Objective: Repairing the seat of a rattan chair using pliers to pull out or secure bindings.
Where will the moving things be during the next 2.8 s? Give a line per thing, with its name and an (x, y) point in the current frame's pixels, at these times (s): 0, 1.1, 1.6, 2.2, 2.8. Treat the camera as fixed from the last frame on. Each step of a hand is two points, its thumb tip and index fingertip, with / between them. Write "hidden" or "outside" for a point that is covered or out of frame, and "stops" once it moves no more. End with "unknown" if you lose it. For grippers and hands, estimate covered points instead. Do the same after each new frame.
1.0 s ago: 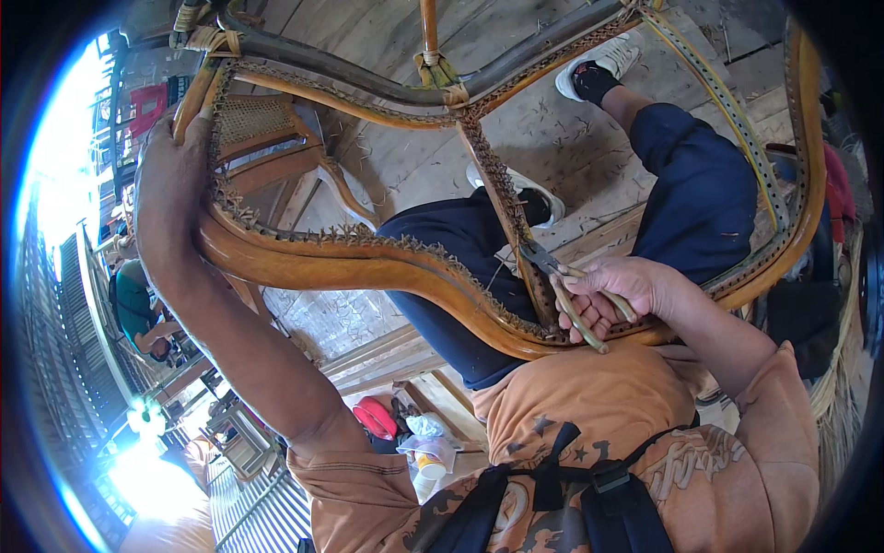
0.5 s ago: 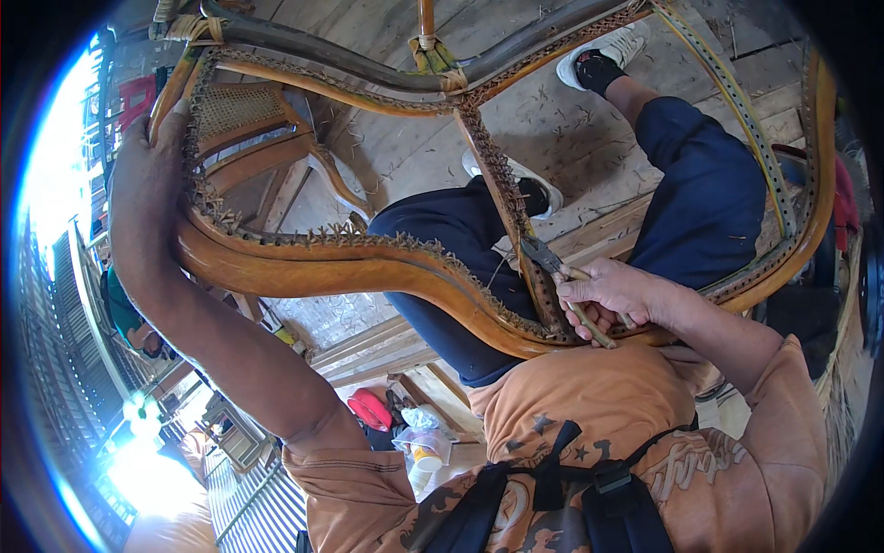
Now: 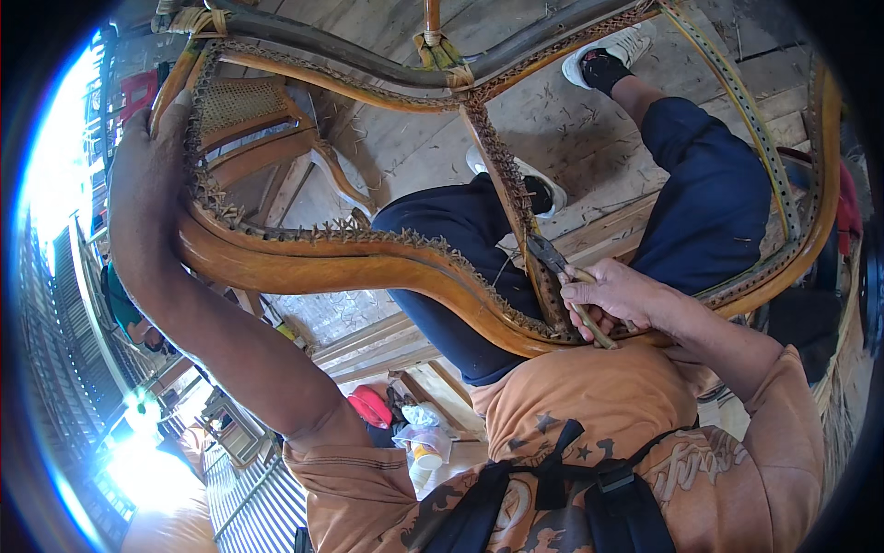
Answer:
pliers with yellowish handles: (565, 276) (573, 275) (555, 276) (553, 281) (547, 275)
left hand: (179, 92)/(167, 115) (520, 243)/(538, 227) (513, 233)/(524, 224) stops
right hand: (562, 292)/(571, 306) (574, 295)/(559, 293) (561, 299)/(546, 297) (558, 295)/(542, 300) (556, 282)/(541, 293)

